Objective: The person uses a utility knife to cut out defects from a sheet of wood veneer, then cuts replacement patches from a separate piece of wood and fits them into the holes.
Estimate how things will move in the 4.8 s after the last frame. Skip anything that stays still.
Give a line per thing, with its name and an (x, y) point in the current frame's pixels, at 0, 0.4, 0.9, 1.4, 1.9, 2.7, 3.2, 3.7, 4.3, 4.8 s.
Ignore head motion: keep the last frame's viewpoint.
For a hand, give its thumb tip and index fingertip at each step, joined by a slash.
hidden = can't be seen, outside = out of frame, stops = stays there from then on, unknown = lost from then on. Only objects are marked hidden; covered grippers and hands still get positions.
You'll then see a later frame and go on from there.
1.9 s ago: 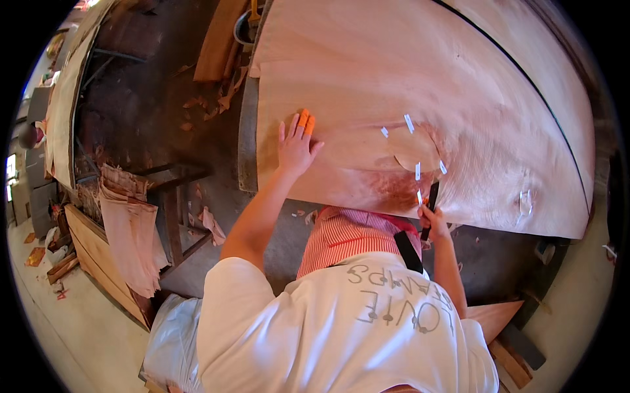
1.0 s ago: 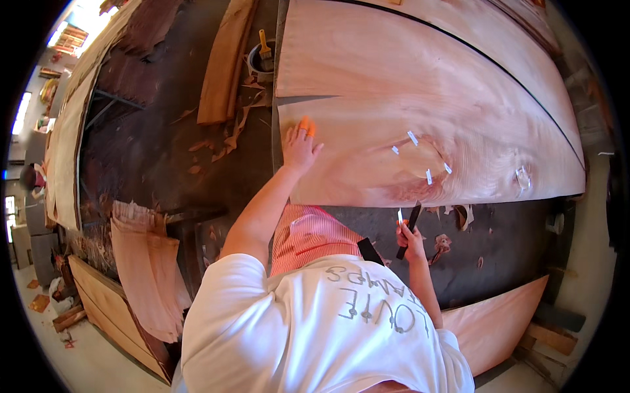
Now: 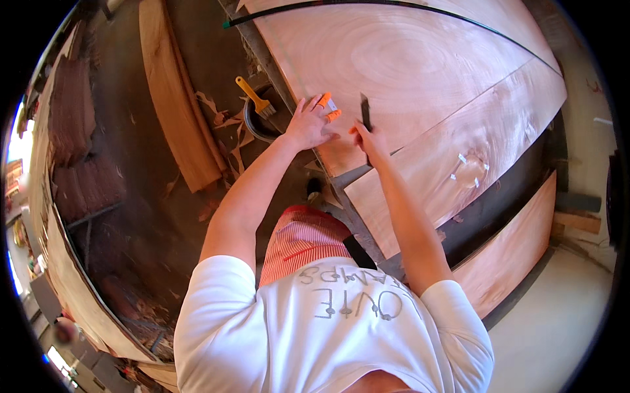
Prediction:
black utility knife: (366, 123) (383, 214) (366, 210) (369, 204) (386, 235) (404, 269) (388, 252) (418, 297) (440, 366) (450, 372)
long black rod with green end: (423, 8) (423, 8) outside (443, 83) (450, 160) (346, 244) (362, 268) (377, 290) (411, 352) (435, 373)
veneer sheet with taped patches: (472, 157) (472, 157) (472, 157) (479, 150) (457, 164) (458, 185) (505, 168) (478, 199) (490, 267) (487, 285)
left hand: (334, 134)/(337, 110) (337, 136)/(341, 114) (250, 25)/(243, 4) (316, 140)/(312, 144) (341, 239)/(339, 240) (364, 247)/(357, 249) (369, 284)/(372, 274) (368, 246)/(362, 242) (419, 290)/(411, 286) (436, 288)/(423, 289)
right hand: (355, 121)/(352, 134) (378, 217)/(379, 209) (368, 225)/(372, 207) (368, 216)/(372, 203) (354, 203)/(356, 197) (399, 271)/(398, 269) (380, 252)/(390, 252) (415, 292)/(411, 290) (443, 363)/(438, 366) (457, 369)/(453, 372)

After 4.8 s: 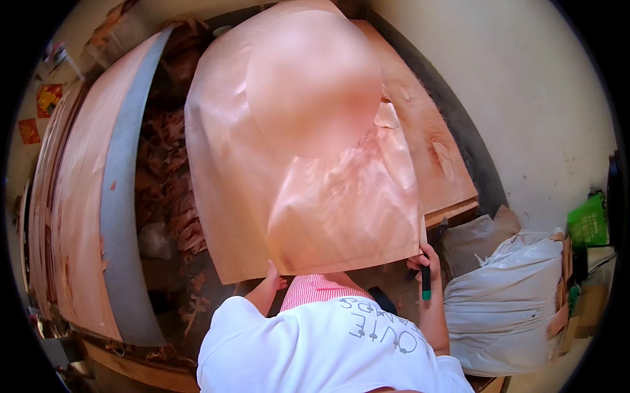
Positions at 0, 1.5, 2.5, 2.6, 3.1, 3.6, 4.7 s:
black utility knife: (417, 265) (507, 200) (525, 209) (527, 210) (495, 207) (476, 201) (477, 185)
long black rod with green end: (426, 280) (516, 222) (537, 224) (532, 228) (498, 222) (480, 216) hidden
veneer sheet with taped patches: (305, 157) (410, 141) (454, 149) (450, 147) (419, 142) (404, 141) (391, 180)
left hand: (271, 259)/(283, 269) (376, 238)/(380, 237) (426, 247)/(418, 250) (421, 245)/(410, 250) (403, 222)/(393, 231) (398, 215)/(390, 220) (373, 224)/(373, 226)
right hand: (422, 242)/(423, 254) (503, 209)/(504, 212) (530, 210)/(527, 211) (524, 214)/(523, 217) (491, 209)/(492, 210) (472, 203)/(472, 203) (473, 188)/(476, 185)

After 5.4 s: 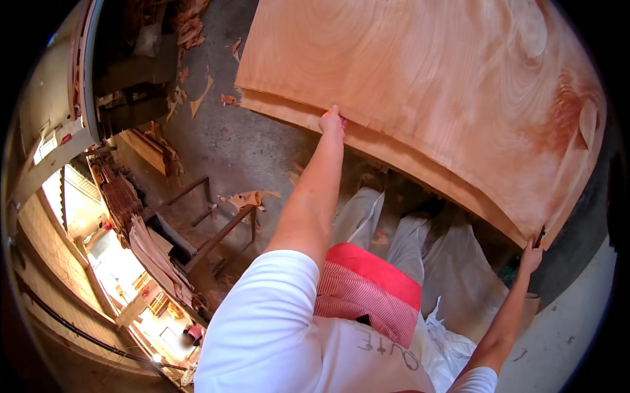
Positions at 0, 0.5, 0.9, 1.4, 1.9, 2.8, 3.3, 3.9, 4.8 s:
black utility knife: (538, 239) (535, 230) (531, 229) (534, 244) (526, 262) (538, 298) (461, 327) hidden hidden
long black rod with green end: hidden hidden (507, 263) (516, 264) (523, 266) hidden (582, 78) (545, 185) (463, 318)
veneer sheet with taped patches: (433, 64) (435, 93) (433, 88) (434, 91) outside stops
left hand: (336, 103)/(337, 107) (340, 105)/(344, 109) (342, 108)/(347, 110) (338, 112)/(347, 121) (398, 178)/(392, 178) (400, 213)/(393, 204) (371, 185)/(363, 175) (281, 204)/(279, 196) (367, 327)/(361, 312)
right hand: (533, 235)/(538, 242) (528, 229)/(535, 238) (527, 230)/(533, 233) (527, 234)/(533, 240) (523, 265)/(523, 270) (535, 301)/(534, 305) (462, 329)/(467, 330) (415, 330)/(412, 330) (311, 368)/(311, 368)

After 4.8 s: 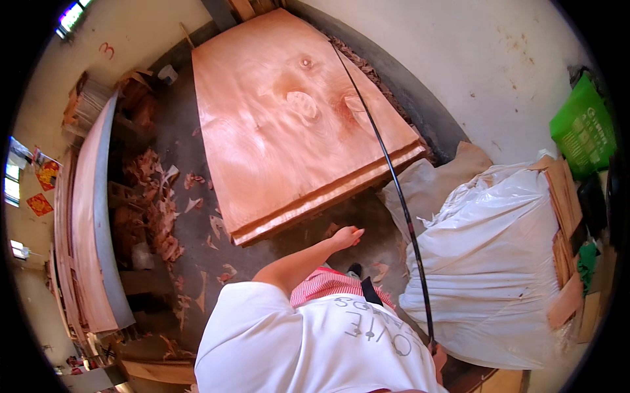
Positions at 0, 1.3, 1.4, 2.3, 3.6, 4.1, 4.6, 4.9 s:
black utility knife: hidden hidden hidden hidden (214, 208) (118, 179) (114, 215) (107, 220)
long black rod with green end: (397, 182) (368, 183) (371, 184) (408, 173) (172, 169) (107, 183) (92, 206) (88, 209)
large veneer sheet with dark knots: (87, 216) (87, 216) (87, 216) (87, 216) (87, 216) (87, 216) (87, 216) (90, 271)
left hand: (362, 231)/(358, 237) (401, 249)/(404, 257) (406, 256)/(408, 262) (428, 233)/(427, 232) (195, 279)/(197, 277) (157, 294)/(161, 296) (125, 307)/(128, 308) (117, 315)/(117, 322)
right hand: (429, 347)/(432, 350) (448, 348)/(452, 351) (448, 348)/(452, 351) (438, 348)/(440, 350) (209, 218)/(214, 221) (117, 184)/(120, 191) (114, 214)/(115, 220) (107, 219)/(109, 226)

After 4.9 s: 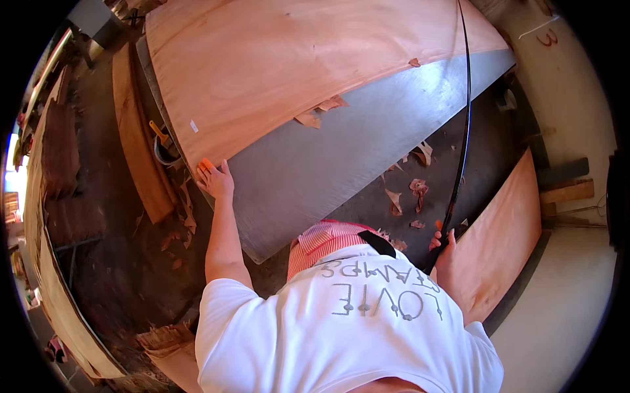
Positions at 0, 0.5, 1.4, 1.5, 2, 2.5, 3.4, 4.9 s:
black utility knife: (453, 236) (446, 188) (442, 167) (442, 170) (435, 168) hidden hidden (422, 154)
long black rod with green end: (468, 128) (450, 103) (448, 66) (448, 65) (442, 71) (438, 70) (440, 73) (441, 65)
large veneer sheet with dark knots: (300, 54) (288, 61) (273, 45) (270, 48) (259, 48) (247, 28) (255, 7) (264, 47)
small white tape strip: (194, 126) (194, 126) (194, 126) (194, 126) (188, 131) (177, 113) (155, 68) (236, 194)
left hand: (223, 161)/(203, 160) (174, 126)/(176, 131) (168, 162)/(180, 171) (164, 156)/(172, 161) (175, 147)/(174, 148) (179, 130)/(178, 135) (140, 77)/(143, 80) (236, 206)/(241, 207)
right hand: (453, 230)/(441, 229) (444, 184)/(431, 179) (442, 156)/(430, 151) (443, 158)/(431, 153) (436, 152)/(424, 150) (416, 148)/(412, 153) (429, 153)/(416, 151) (421, 133)/(411, 129)

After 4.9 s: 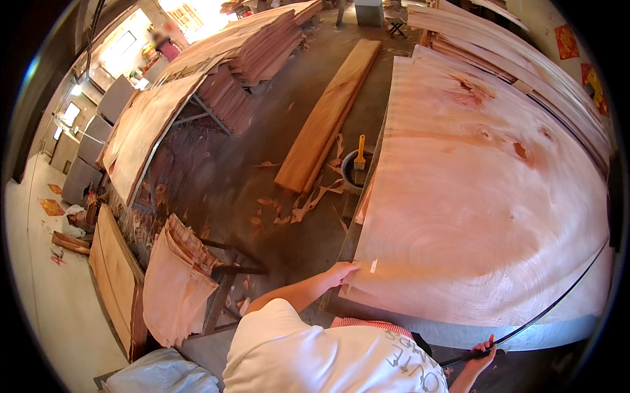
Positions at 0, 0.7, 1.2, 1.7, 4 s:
black utility knife: (482, 356) (473, 293) (476, 333) (492, 371) hidden
long black rod with green end: (551, 307) (527, 248) stops
large veneer sheet with dark knots: (482, 192) (484, 200) (505, 210) (519, 223) (550, 233)
left hand: (359, 266)/(359, 268) (354, 293)/(357, 294) (356, 300)/(356, 299) (344, 291)/(341, 288) (449, 333)/(446, 327)
right hand: (496, 344)/(495, 335) (478, 282)/(474, 277) (479, 326)/(475, 322) (500, 364)/(497, 360) unknown

